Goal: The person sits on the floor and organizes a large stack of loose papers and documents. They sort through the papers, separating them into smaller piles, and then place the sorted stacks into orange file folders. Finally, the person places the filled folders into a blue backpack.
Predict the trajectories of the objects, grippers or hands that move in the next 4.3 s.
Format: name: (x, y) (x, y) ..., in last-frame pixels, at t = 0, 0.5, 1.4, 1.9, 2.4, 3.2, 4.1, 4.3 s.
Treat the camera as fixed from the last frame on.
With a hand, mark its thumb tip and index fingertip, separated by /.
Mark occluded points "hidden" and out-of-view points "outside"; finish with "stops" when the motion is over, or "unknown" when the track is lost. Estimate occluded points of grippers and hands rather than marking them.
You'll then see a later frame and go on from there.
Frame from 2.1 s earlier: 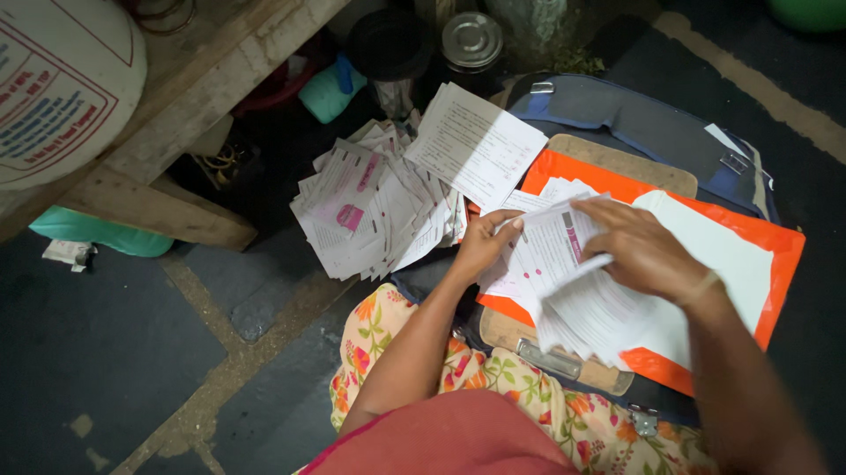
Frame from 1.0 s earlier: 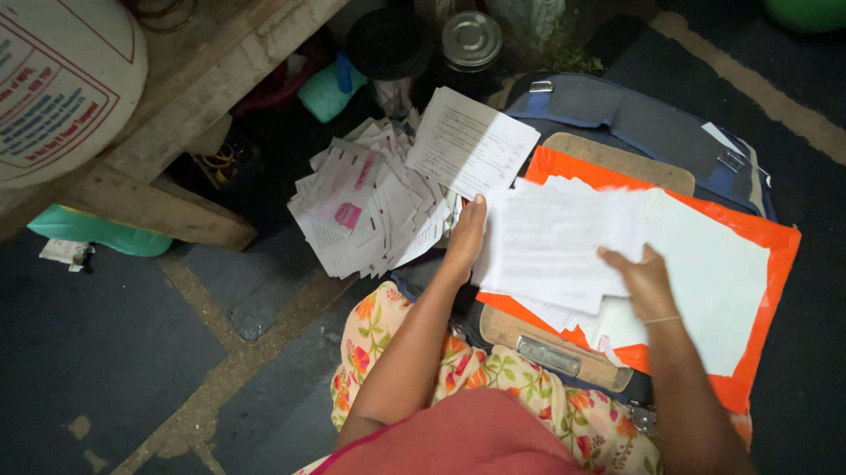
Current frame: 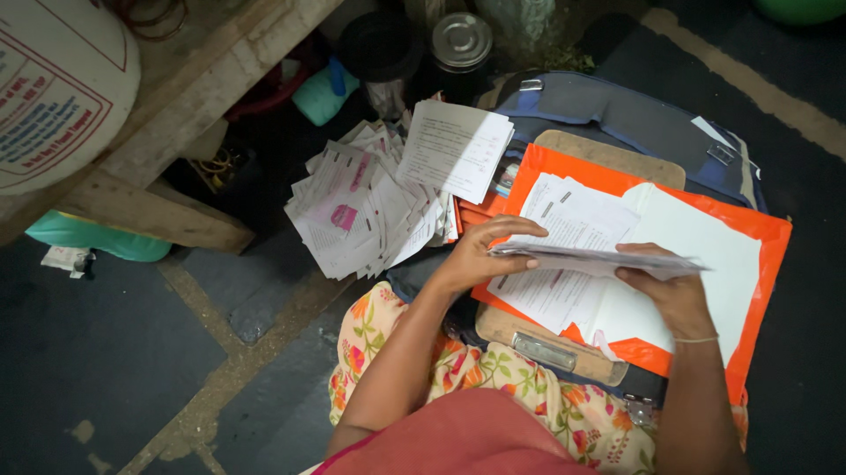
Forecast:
stack of white printed pages: (595, 260) (582, 249) (555, 259) (554, 260) hidden hidden hidden hidden
small stack of white question sheets: (455, 150) (455, 150) (447, 148) (495, 146) (574, 257) (568, 254) stops
left hand: (528, 268)/(536, 239) (515, 266)/(512, 264) (462, 177)/(470, 183) (499, 186)/(502, 182) (506, 267)/(507, 261) (528, 266)/(514, 220) (359, 206)/(330, 181) (356, 209)/(334, 183)
right hand: (619, 278)/(622, 254) (626, 266)/(635, 241) (543, 270)/(550, 219) (595, 207)/(587, 203) (592, 281)/(592, 270) (585, 262)/(622, 230) (523, 240)/(553, 206) (521, 241)/(552, 206)

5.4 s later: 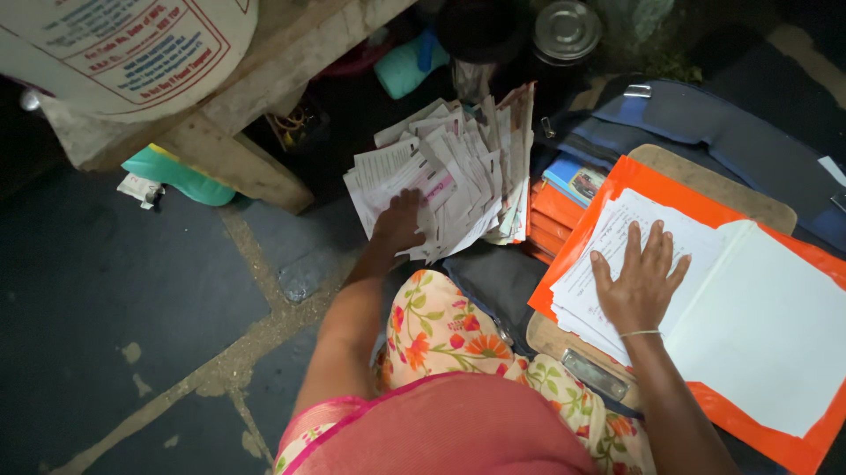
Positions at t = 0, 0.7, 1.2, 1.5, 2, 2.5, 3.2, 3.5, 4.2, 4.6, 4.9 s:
bunch of pages with pink contents sheet: (403, 195) (387, 195) (642, 218) (646, 273) (674, 274) (667, 298) (654, 285) (642, 297) (656, 280) (648, 282) (648, 282)
left hand: (419, 238)/(415, 192) (405, 201)/(402, 170) (580, 258)/(623, 238) (586, 335)/(634, 286) (559, 257)/(565, 220) (561, 242)/(569, 220) (565, 244)/(568, 228) (571, 243)/(568, 214) (591, 251)/(591, 234) (467, 157)/(443, 135) (444, 203)/(392, 173)
right hand: (594, 257)/(634, 228) (595, 260)/(635, 230) (737, 272)/(681, 240) (666, 292)/(670, 277) (737, 279)/(742, 264) (714, 291)/(695, 279) (704, 280)/(709, 273) (651, 259)/(643, 244) (596, 253)/(634, 224) stops

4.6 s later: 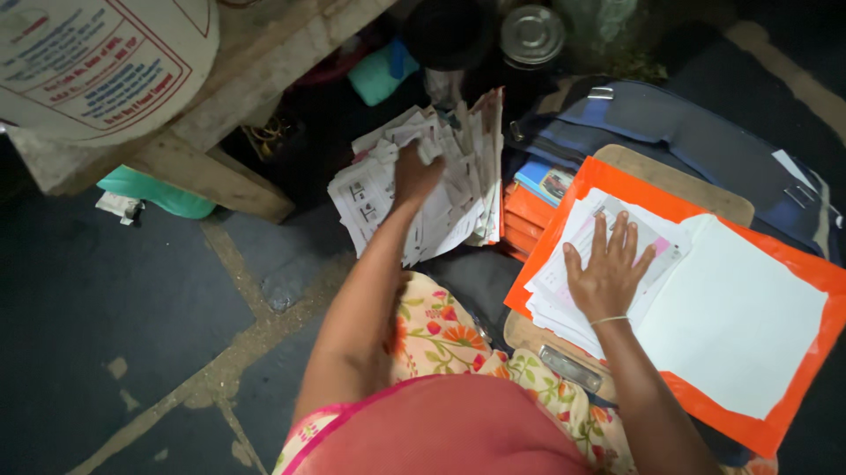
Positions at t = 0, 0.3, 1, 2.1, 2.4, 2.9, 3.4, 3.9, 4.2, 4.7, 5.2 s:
bunch of printed pages with pictures: (375, 206) (373, 209) (363, 202) (625, 270) (647, 270) (605, 277) stops
single white printed sheet: hidden hidden hidden (434, 86) (434, 86) (434, 86) (434, 86) (434, 86) (434, 86) (429, 75) (634, 168)
left hand: (441, 159)/(416, 138) (423, 205)/(370, 177) (392, 202)/(384, 175) (603, 267)/(611, 238) (596, 285)/(605, 259) (589, 266)/(583, 242) (568, 245)/(553, 207) (570, 252)/(567, 212) (515, 141)/(491, 125) (502, 91)/(457, 83) (580, 266)/(591, 228)
right hand: (568, 247)/(601, 216) (567, 247)/(600, 216) (566, 246)/(599, 215) (673, 271)/(669, 243) (654, 294)/(657, 276) (643, 272)/(643, 276) (653, 278)/(685, 266) (582, 256)/(609, 225) (579, 254)/(608, 223) (583, 251)/(612, 220) (658, 257)/(681, 235)

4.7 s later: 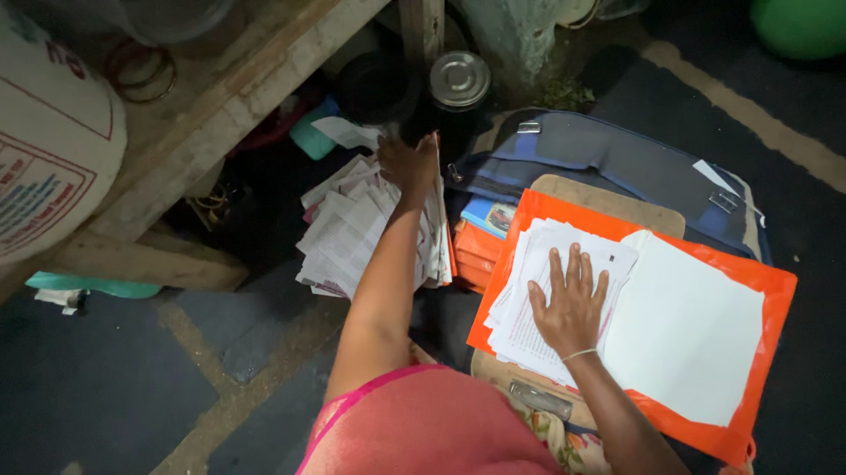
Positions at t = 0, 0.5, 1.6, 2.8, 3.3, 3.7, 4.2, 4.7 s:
single white printed sheet: (354, 135) (554, 212) (527, 291) (527, 291) (527, 291) (527, 291) hidden hidden
thick bunch of textbook pages: (346, 240) (346, 240) (350, 243) (338, 250) (337, 250) (335, 243) (475, 214) (560, 313)
left hand: (433, 135)/(389, 132) (528, 306)/(532, 266) (398, 216)/(363, 205) (393, 230)/(349, 220) (393, 235)/(348, 215) (364, 230)/(360, 216) (497, 275)/(510, 232) (515, 281)/(483, 231)
right hand: (532, 285)/(555, 251) (601, 284)/(619, 258) (520, 294)/(558, 257) (520, 293)/(556, 256) (520, 294)/(556, 258) (519, 295)/(555, 258) (558, 294)/(558, 264) (608, 301)/(611, 271)

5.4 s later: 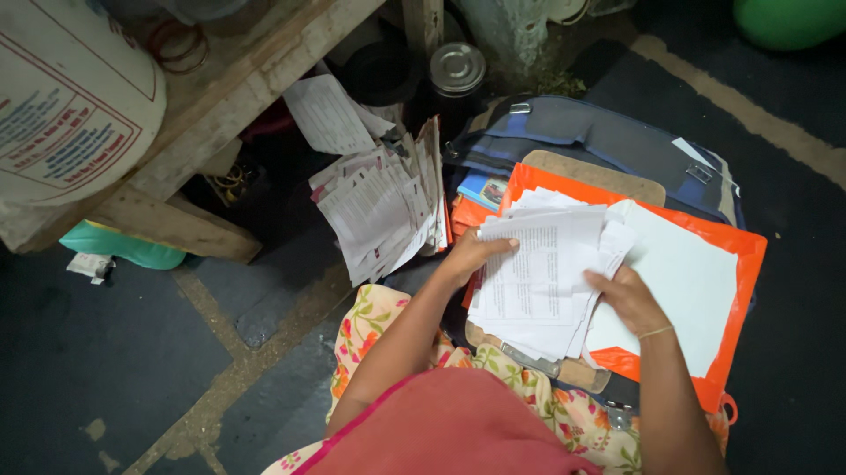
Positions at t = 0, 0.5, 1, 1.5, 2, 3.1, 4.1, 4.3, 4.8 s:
thick bunch of textbook pages: (545, 277) (552, 263) (554, 258) (546, 252) (546, 252) (546, 252) (546, 252) (546, 252) hidden
few loose white printed sheets: (330, 113) (330, 113) (330, 113) (330, 113) (316, 109) (346, 81) (337, 122) (357, 137) (555, 254)
left hand: (515, 246)/(517, 238) (523, 247)/(520, 227) (521, 243)/(505, 214) (437, 149)/(423, 149) (367, 133)/(314, 151) (353, 88)/(334, 95) (329, 137)/(321, 131) (345, 150)/(333, 142) (533, 231)/(538, 217)
right hand: (591, 270)/(585, 255) (587, 257)/(589, 240) (534, 233)/(543, 205) (522, 228)/(542, 197) (522, 228)/(542, 197) unknown

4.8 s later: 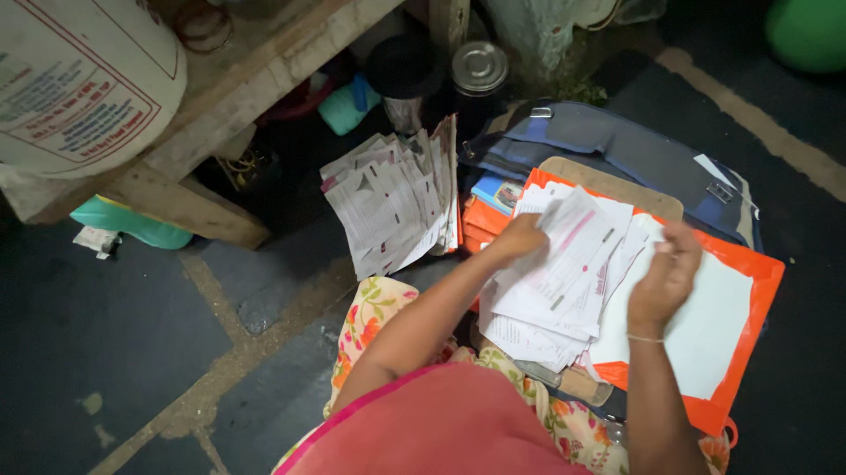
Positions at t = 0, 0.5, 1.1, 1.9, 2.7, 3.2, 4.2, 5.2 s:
few loose white printed sheets: (566, 264) (588, 268) (588, 268) (588, 268) (588, 268) hidden hidden hidden
bunch of pages with pink Social Science cover: (381, 208) (381, 208) (384, 209) (381, 208) (514, 188) (569, 279) (579, 282) (572, 270)
left hand: (546, 240)/(552, 226) (434, 160)/(397, 149) (430, 203)/(377, 189) (418, 209)/(386, 186) (468, 225)/(477, 187) (532, 256)/(541, 235) (542, 252)/(533, 217) (531, 245)/(524, 220)
right hand: (664, 246)/(667, 230) (542, 258)/(564, 226) (542, 256)/(563, 225) (542, 255)/(563, 224) (562, 245)/(572, 222) (603, 266)/(596, 254) (599, 269)/(601, 266) (543, 249)/(585, 221)

